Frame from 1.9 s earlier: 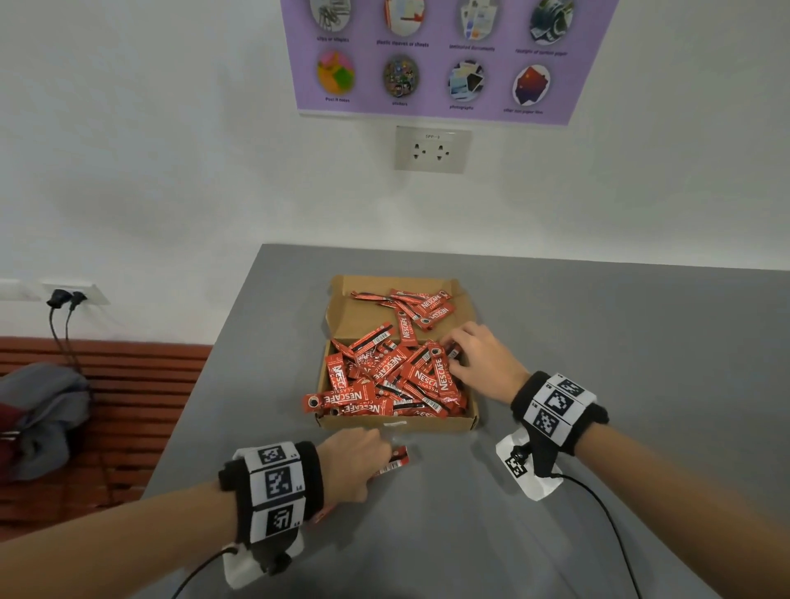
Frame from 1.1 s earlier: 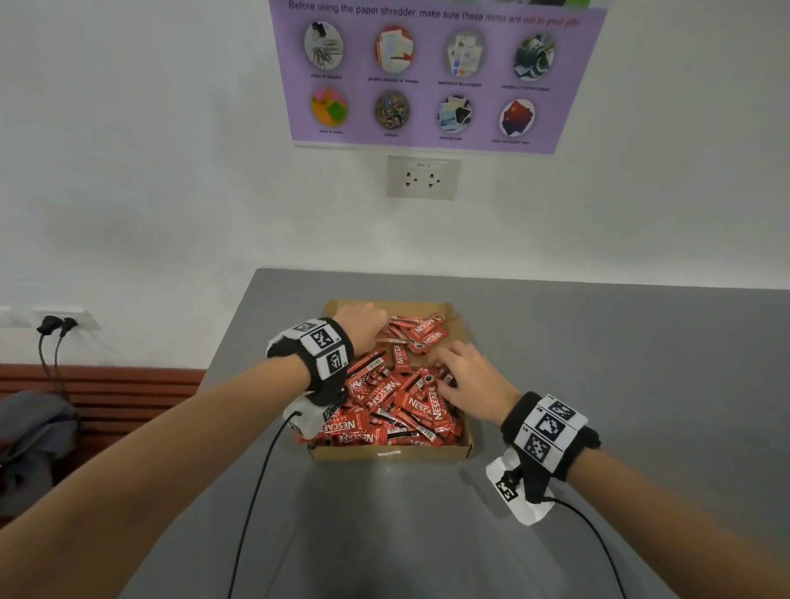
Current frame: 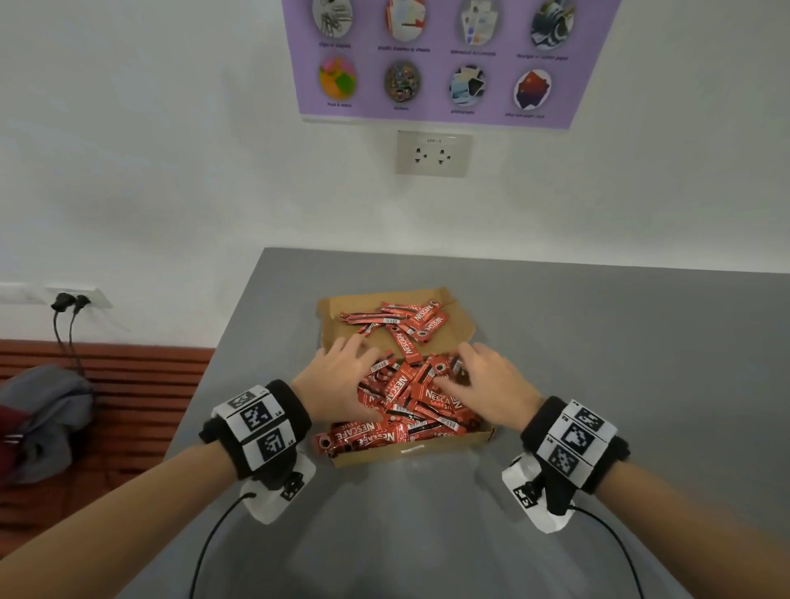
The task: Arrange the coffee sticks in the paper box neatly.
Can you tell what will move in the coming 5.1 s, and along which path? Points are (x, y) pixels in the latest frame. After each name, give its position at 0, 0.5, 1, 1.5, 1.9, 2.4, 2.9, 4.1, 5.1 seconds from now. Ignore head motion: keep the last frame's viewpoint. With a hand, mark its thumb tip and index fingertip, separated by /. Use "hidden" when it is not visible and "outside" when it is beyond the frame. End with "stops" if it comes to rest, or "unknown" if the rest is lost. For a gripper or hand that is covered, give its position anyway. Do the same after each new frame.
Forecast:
bunch of red coffee sticks: hidden hidden hidden hidden hidden hidden hidden (373, 378) (399, 379)
left hand: (385, 413)/(384, 351) (333, 343)/(347, 315) (334, 333)/(340, 310) (385, 356)/(400, 348) (396, 384)/(429, 378) (393, 355)/(398, 353) (367, 381)/(402, 373) (453, 388)/(449, 383) (440, 398)/(424, 367)
right hand: (433, 377)/(448, 357) (419, 402)/(421, 369) (389, 335)/(387, 320) (435, 360)/(443, 353) (429, 387)/(443, 361) (439, 364)/(442, 369) (379, 320)/(388, 318) (442, 365)/(445, 367) (426, 403)/(433, 392)

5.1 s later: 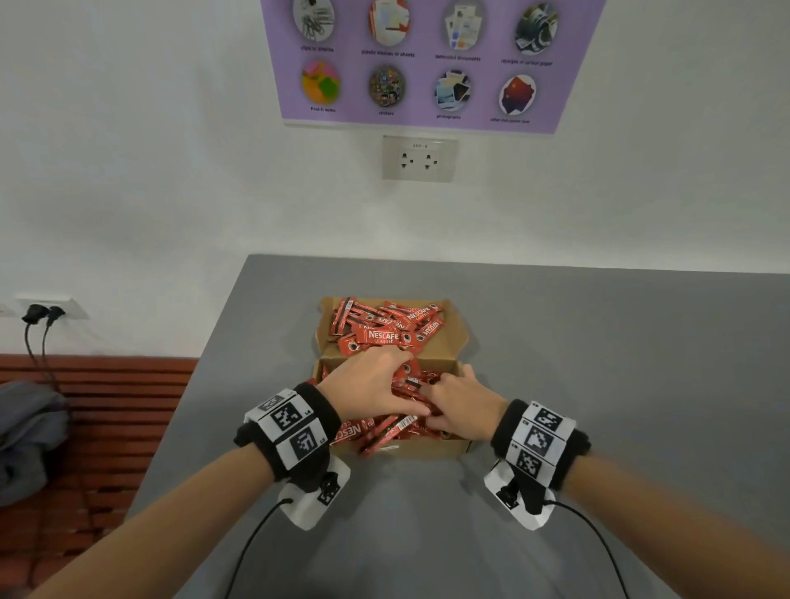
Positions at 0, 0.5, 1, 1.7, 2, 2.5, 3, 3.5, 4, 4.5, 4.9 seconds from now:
red Nescafe coffee stick: hidden (385, 513) (385, 513) (380, 517) (405, 413) hidden hidden hidden hidden hidden hidden
bunch of red coffee sticks: (389, 389) (403, 364) (380, 344) (377, 335) (373, 332) (374, 326) (378, 328) (380, 329) (370, 327) (370, 325) (378, 333)
left hand: (431, 408)/(414, 376) (422, 369)/(404, 367) (399, 340)/(387, 347) (400, 333)/(390, 325) (391, 334)/(381, 332) (395, 325)/(387, 311) (399, 329)/(393, 321) (401, 332)/(396, 323) (390, 325)/(386, 321) (393, 319)/(385, 326) (411, 326)/(406, 321)
right hand: (417, 413)/(424, 401) (416, 387)/(420, 366) (409, 415)/(415, 397) (376, 532)/(391, 496) (409, 420)/(394, 400) (417, 403)/(420, 386) (401, 413)/(415, 398) (402, 444)/(424, 405) (433, 393)/(429, 396) (414, 346)/(418, 314) (391, 377)/(420, 277)

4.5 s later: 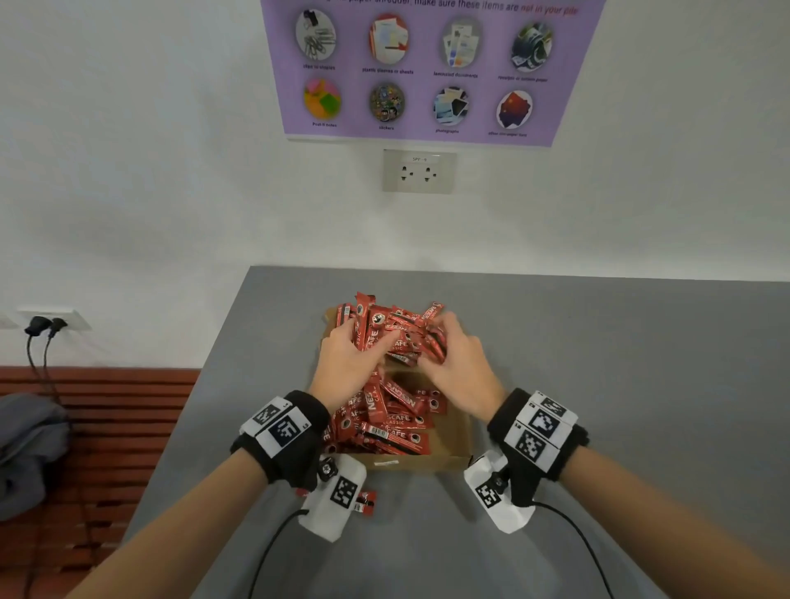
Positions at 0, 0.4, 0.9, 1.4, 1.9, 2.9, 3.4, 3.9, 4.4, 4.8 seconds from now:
red Nescafe coffee stick: (360, 503) (360, 503) (360, 503) (360, 503) (327, 545) hidden hidden hidden hidden hidden
bunch of red coffee sticks: (372, 336) (379, 344) (363, 340) (342, 328) (363, 338) (352, 336) (409, 396) (395, 423) stops
left hand: (395, 330)/(386, 337) (412, 337)/(407, 332) (393, 327)/(394, 321) (368, 314)/(368, 319) (392, 340)/(385, 327) (382, 337)/(376, 340) (403, 403)/(406, 399) (410, 434)/(409, 420) stops
right hand: (415, 356)/(419, 325) (393, 388)/(420, 288) (371, 387)/(404, 291) (356, 518)/(355, 480) (339, 534)/(335, 487) (412, 375)/(402, 368) (434, 389)/(445, 397) (433, 383)/(443, 383) (414, 393)/(417, 381) (418, 399)/(427, 394)

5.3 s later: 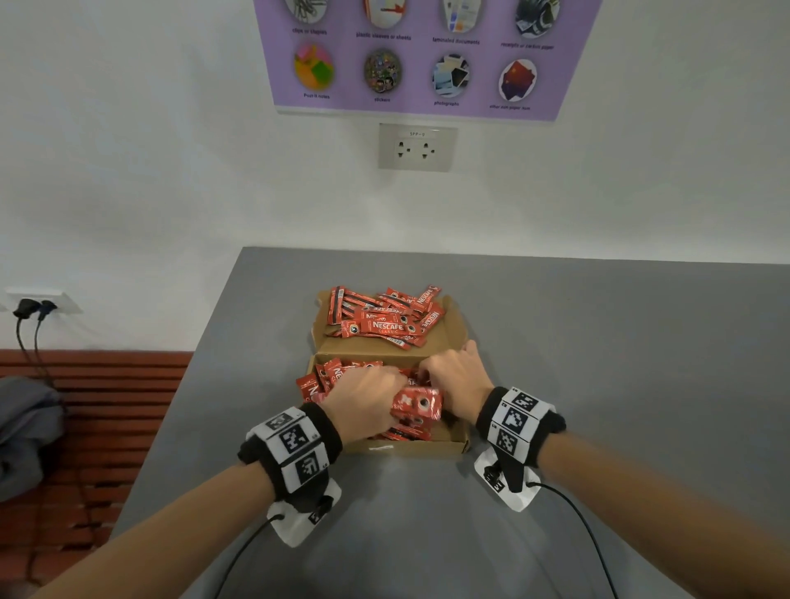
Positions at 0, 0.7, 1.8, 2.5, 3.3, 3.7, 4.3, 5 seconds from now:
bunch of red coffee sticks: (397, 400) (373, 323) (378, 394) (378, 399) (376, 404) stops
left hand: (412, 402)/(410, 385) (388, 337)/(388, 322) (389, 416)/(396, 381) (391, 422)/(396, 388) (391, 420)/(394, 398) (390, 424)/(396, 395) (392, 425)/(393, 401) (384, 426)/(393, 404)
right hand: (421, 378)/(427, 381) (403, 366)/(407, 361) (419, 369)/(426, 366) (415, 388)/(413, 377) (423, 373)/(426, 374) (422, 377)/(428, 375) (427, 385)/(424, 380) (418, 378)/(420, 377)

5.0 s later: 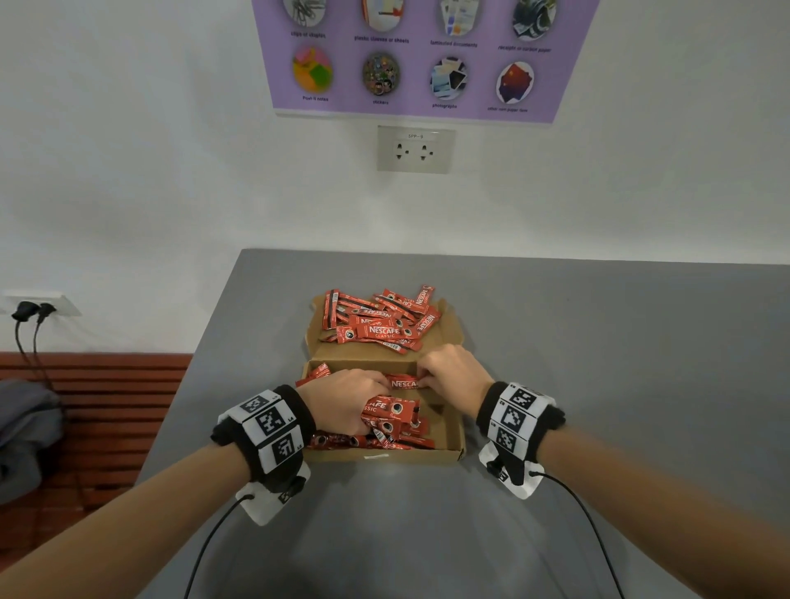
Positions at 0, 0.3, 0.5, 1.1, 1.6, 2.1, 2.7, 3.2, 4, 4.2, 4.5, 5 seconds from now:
bunch of red coffee sticks: (374, 409) (374, 410) (374, 409) (371, 396) (376, 360) (341, 320) (371, 331) (376, 341) (375, 342) (380, 345) (383, 353) (343, 330)
red Nescafe coffee stick: hidden hidden hidden hidden (399, 355) (422, 330) (408, 349) (424, 340) (433, 345) (431, 346) (438, 351) (428, 382)
left hand: (383, 427)/(392, 405) (386, 425)/(393, 404) (387, 428)/(394, 402) (381, 416)/(400, 374) (381, 365)/(381, 348) (359, 328)/(352, 316) (404, 346)/(395, 321) (407, 365)/(407, 339) (392, 360)/(396, 347) (399, 364)/(400, 352) (404, 371)/(405, 360) (382, 313)/(385, 325)
right hand: (418, 379)/(420, 378) (425, 375)/(424, 377) (424, 367)/(423, 369) (408, 362)/(403, 359) (386, 358)/(392, 345) (449, 320)/(434, 318) (430, 332)/(415, 321) (410, 352)/(409, 327) (424, 369)/(427, 339) (417, 373)/(435, 346) (428, 366)/(436, 358) (428, 368)/(435, 369)

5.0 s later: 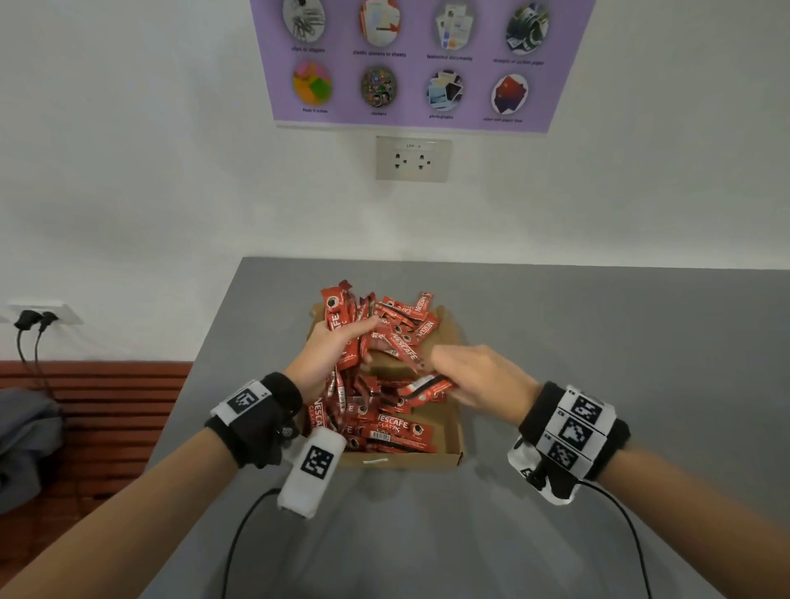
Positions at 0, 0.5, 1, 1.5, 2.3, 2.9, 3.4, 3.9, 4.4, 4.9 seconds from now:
bunch of red coffee sticks: (342, 337) (370, 350) (364, 347) (370, 338) (370, 415) stops
red Nescafe coffee stick: (426, 388) (431, 376) (435, 386) (416, 358) (406, 383) (393, 373) (414, 374) (413, 384) (410, 380) (407, 394)
left hand: (381, 320)/(384, 332) (406, 353)/(398, 353) (411, 354)/(386, 339) (401, 339)/(393, 320) (389, 430)/(400, 390) (390, 437)/(404, 390) (389, 436)/(405, 394) (389, 437)/(404, 393) stops
right hand: (426, 374)/(433, 375) (437, 349)/(434, 358) (422, 379)/(435, 379) (411, 353)/(411, 339) (415, 376)/(407, 362) (411, 380)/(402, 367) (430, 377)/(424, 381) (431, 381)/(442, 380) (426, 381)/(426, 375) (426, 401)/(427, 402)

